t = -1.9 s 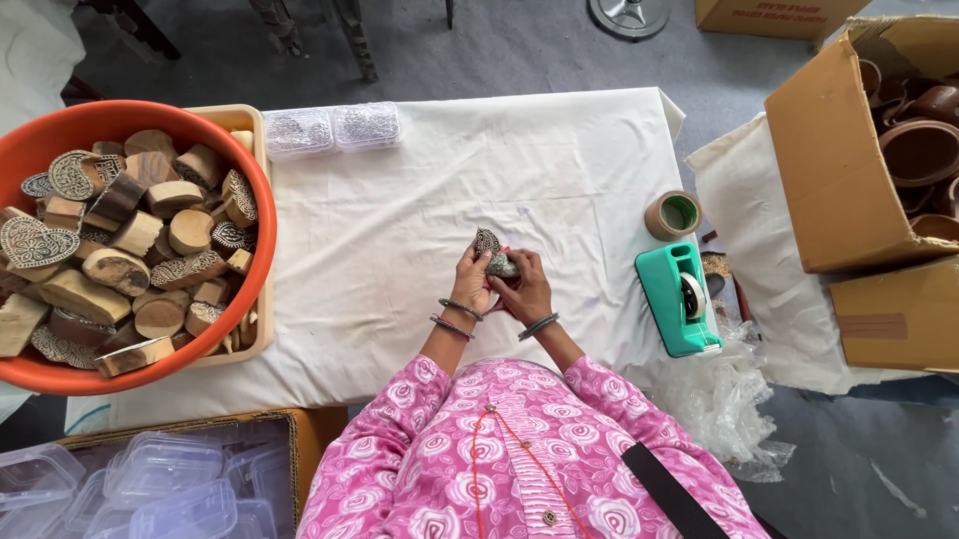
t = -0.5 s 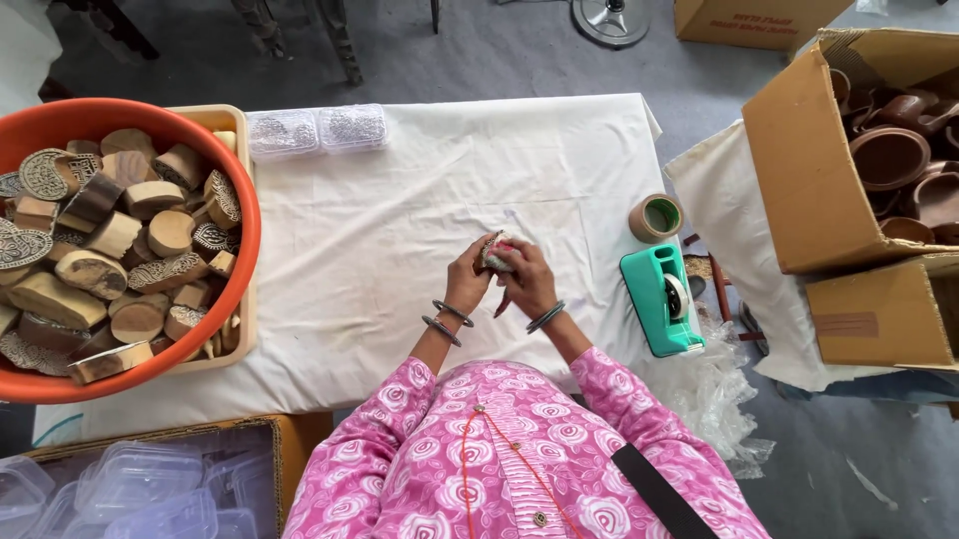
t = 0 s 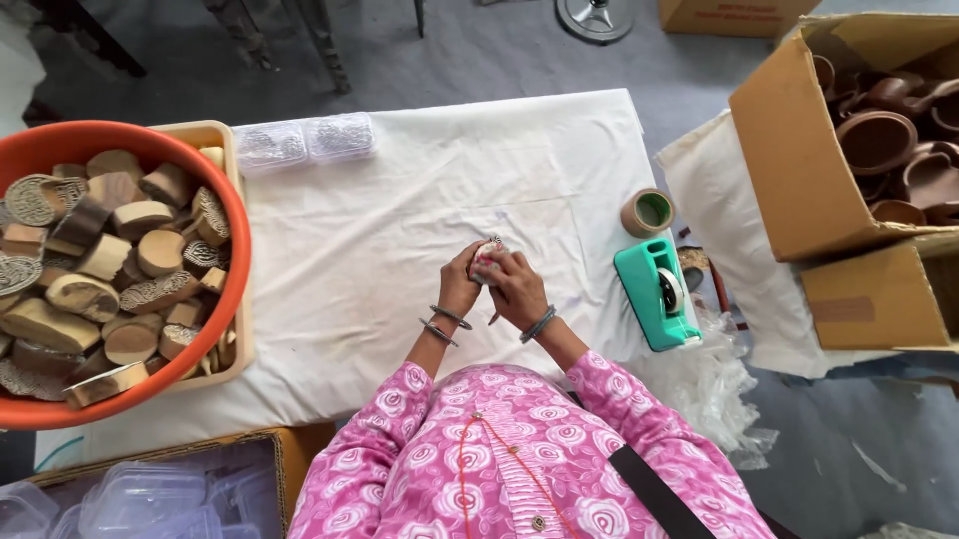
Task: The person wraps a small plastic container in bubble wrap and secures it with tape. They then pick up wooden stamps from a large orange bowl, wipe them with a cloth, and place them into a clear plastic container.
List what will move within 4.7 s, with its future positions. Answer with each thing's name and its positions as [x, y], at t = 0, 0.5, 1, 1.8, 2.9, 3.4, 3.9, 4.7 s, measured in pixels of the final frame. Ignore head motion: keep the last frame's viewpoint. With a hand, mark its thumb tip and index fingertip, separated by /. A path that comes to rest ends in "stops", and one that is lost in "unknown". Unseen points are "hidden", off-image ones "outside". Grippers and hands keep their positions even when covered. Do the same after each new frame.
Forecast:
paisley carved wooden stamp: [489, 249] [470, 249] [469, 242] [480, 271] [475, 270] [468, 259] [492, 262] [485, 251]
red and green floral cloth: [487, 265] [515, 266] [521, 264] [493, 256] [514, 273] [494, 288] [515, 281] [511, 278]
left hand: [487, 267]/[485, 241] [475, 256]/[471, 240] [467, 246]/[470, 242] [468, 250]/[485, 245] [463, 249]/[478, 274] [456, 248]/[472, 255] [478, 257]/[449, 232] [470, 251]/[486, 261]
right hand: [495, 280]/[479, 264] [506, 281]/[500, 260] [514, 276]/[507, 258] [492, 274]/[486, 246] [518, 258]/[514, 248] [499, 293]/[489, 274] [508, 278]/[515, 252] [509, 289]/[504, 266]

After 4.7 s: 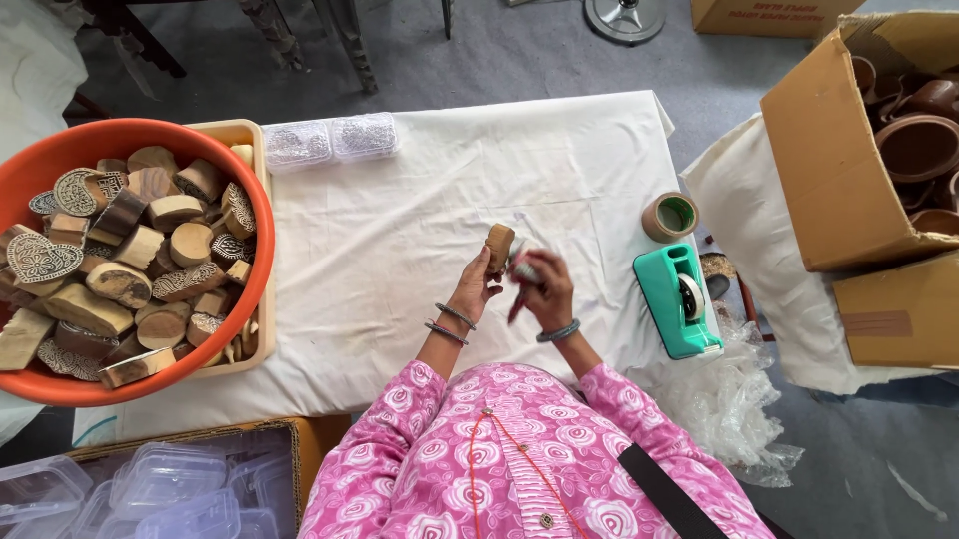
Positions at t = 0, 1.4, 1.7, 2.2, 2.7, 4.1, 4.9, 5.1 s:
paisley carved wooden stamp: [499, 247] [498, 268] [482, 264] [486, 268] [486, 277] [501, 276] stops
red and green floral cloth: [524, 274] [539, 285] [515, 311] [504, 297] [499, 300] [518, 288] [581, 269] [581, 269]
left hand: [485, 247]/[500, 258] [507, 279]/[495, 263] [485, 257]/[490, 255] [494, 274]/[487, 258] [494, 279]/[490, 264] [486, 261]/[505, 266] [491, 265]/[500, 277] [496, 273]/[503, 268]
right hand: [523, 285]/[518, 262] [547, 263]/[540, 247] [520, 291]/[513, 273] [508, 291]/[497, 271] [506, 289]/[495, 268] [525, 260]/[523, 245] [524, 257]/[517, 248] [516, 266]/[512, 250]

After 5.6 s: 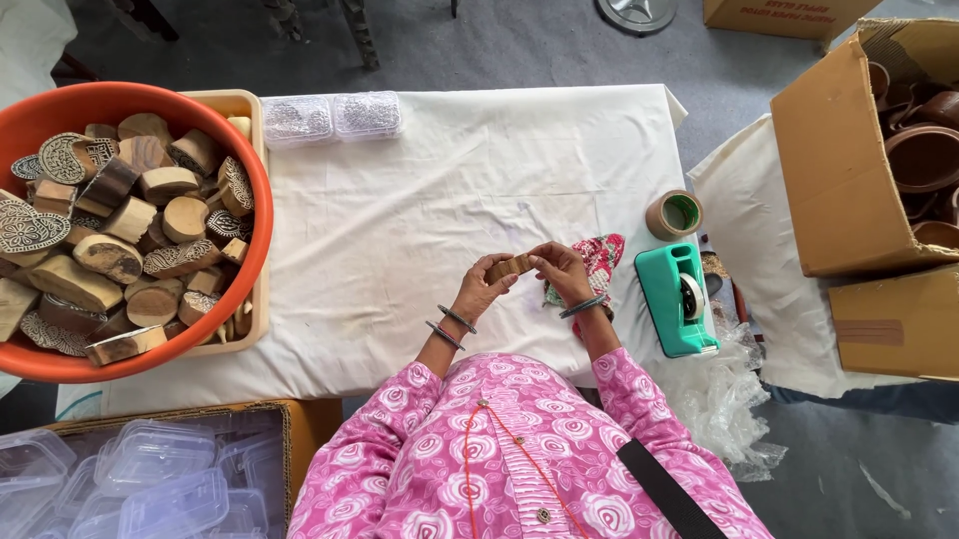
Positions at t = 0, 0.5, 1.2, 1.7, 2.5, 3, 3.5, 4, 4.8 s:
paisley carved wooden stamp: [509, 268] [507, 266] [514, 256] [550, 233] [557, 207] stops
left hand: [516, 276]/[513, 258] [507, 269]/[508, 258] [501, 249]/[517, 256] [498, 275]/[499, 269] [424, 343]/[412, 333] [256, 258]/[247, 255] [37, 234]/outside [126, 252]/[85, 246] [257, 215]/[234, 157]
right hand: [533, 256]/[528, 253] [554, 249]/[549, 250] [546, 282]/[559, 256] [535, 248]/[545, 219] [548, 279]/[570, 251] [575, 276]/[587, 258] stops

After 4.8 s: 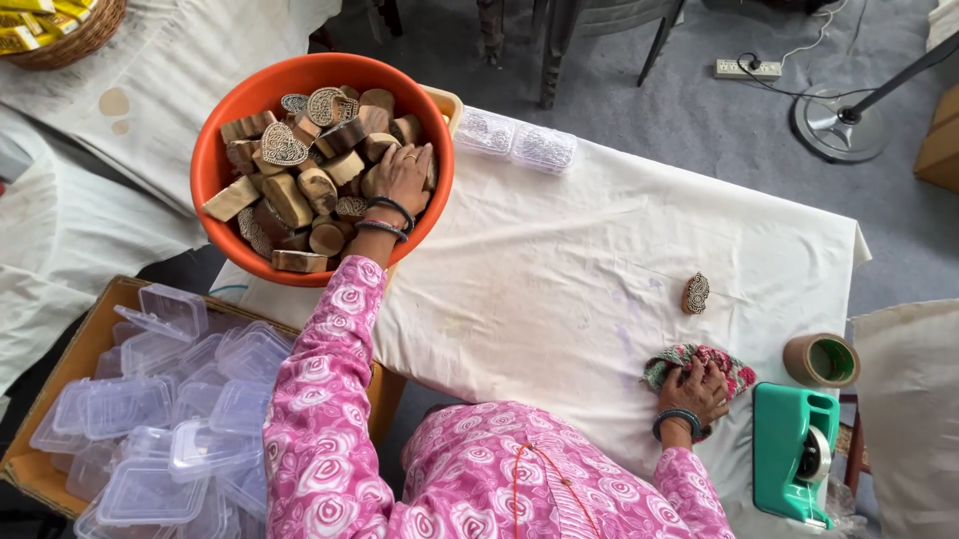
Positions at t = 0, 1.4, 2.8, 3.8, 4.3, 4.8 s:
red and green floral cloth: [700, 370] [700, 370] [700, 370] [700, 370] [700, 370] [663, 368]
round flower-pattern wooden stamp: [327, 240] [327, 240] [327, 240] [327, 240] [334, 231] [541, 284]
left hand: [423, 194]/[428, 142] [349, 220]/[344, 194] [374, 203]/[357, 177] [308, 228]/[259, 192] [353, 239]/[328, 215] [529, 267]/[557, 279]

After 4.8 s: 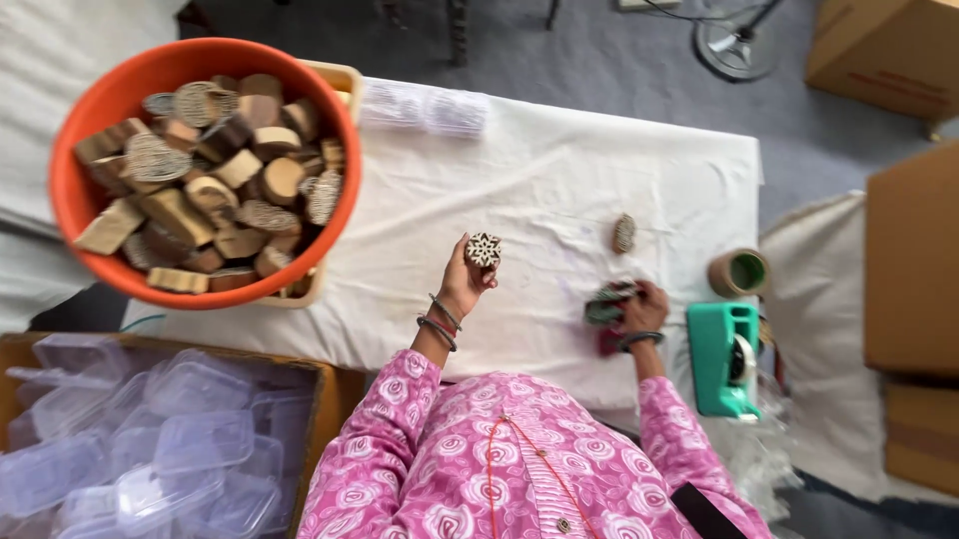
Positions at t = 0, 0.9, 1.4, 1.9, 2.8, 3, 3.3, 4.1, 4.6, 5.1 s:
red and green floral cloth: [613, 307] [598, 322] [585, 296] [579, 297] [584, 293] [589, 289] [577, 273] [612, 258] [589, 295] [601, 270]
round flower-pattern wooden stamp: [482, 250] [565, 285] [567, 271] [565, 256] [574, 265] [581, 261] [565, 252] [571, 267] [560, 247] [563, 264]
left hand: [468, 235]/[498, 241] [544, 266]/[572, 270] [566, 263]/[578, 265] [556, 255]/[560, 254] [575, 273]/[581, 255] [576, 272]/[584, 257] [570, 259]/[571, 250] [570, 265]/[576, 249] [562, 254]/[556, 231] [572, 279]/[572, 245]
right hand: [638, 291]/[636, 280] [609, 306]/[606, 292] [580, 285]/[590, 263] [604, 277]/[603, 269] [602, 266]/[594, 263] [604, 257]/[591, 251] [593, 256]/[589, 246] [579, 279]/[580, 252] [614, 288]/[608, 264] [577, 283]/[577, 259]

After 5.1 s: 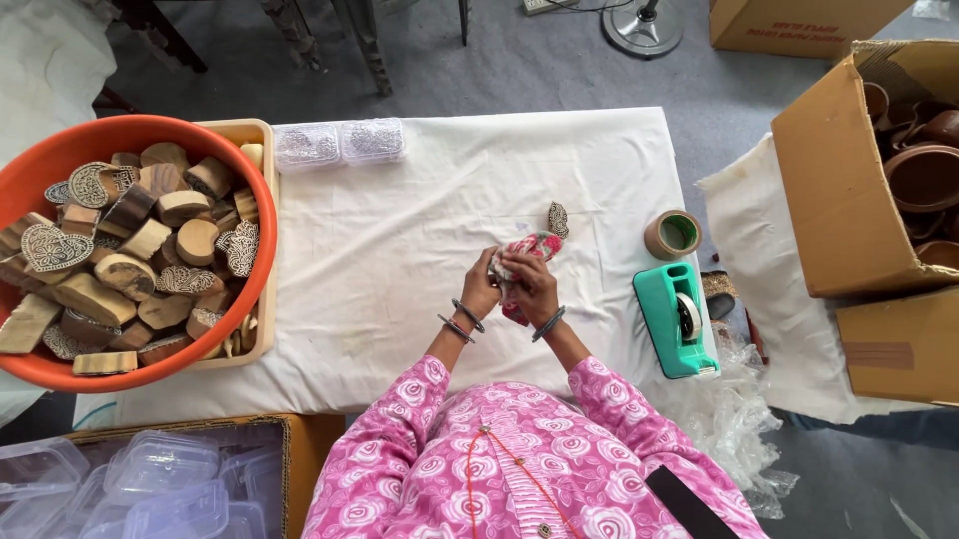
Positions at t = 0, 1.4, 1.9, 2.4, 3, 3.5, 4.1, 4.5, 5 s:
red and green floral cloth: [524, 264] [521, 302] [526, 299] [540, 288] [524, 298] [510, 308] [528, 297] [535, 263] [537, 266]
round flower-pattern wooden stamp: [496, 266] [497, 262] [510, 263] [516, 265] [505, 271] [506, 259] [511, 277] stops
left hand: [509, 279]/[502, 246] [507, 277]/[496, 243] [520, 280]/[509, 245] [523, 286]/[517, 245] [509, 269]/[504, 252] [506, 256]/[495, 240] [515, 285]/[511, 237] [511, 279]/[505, 234] [519, 289]/[514, 259]
right hand: [510, 281]/[503, 258] [530, 278]/[521, 262] [539, 266]/[535, 248] [555, 251]/[555, 242] [539, 265]/[540, 253] [526, 274]/[525, 261] [532, 285]/[523, 266] [522, 286]/[512, 268] [523, 288]/[515, 269]

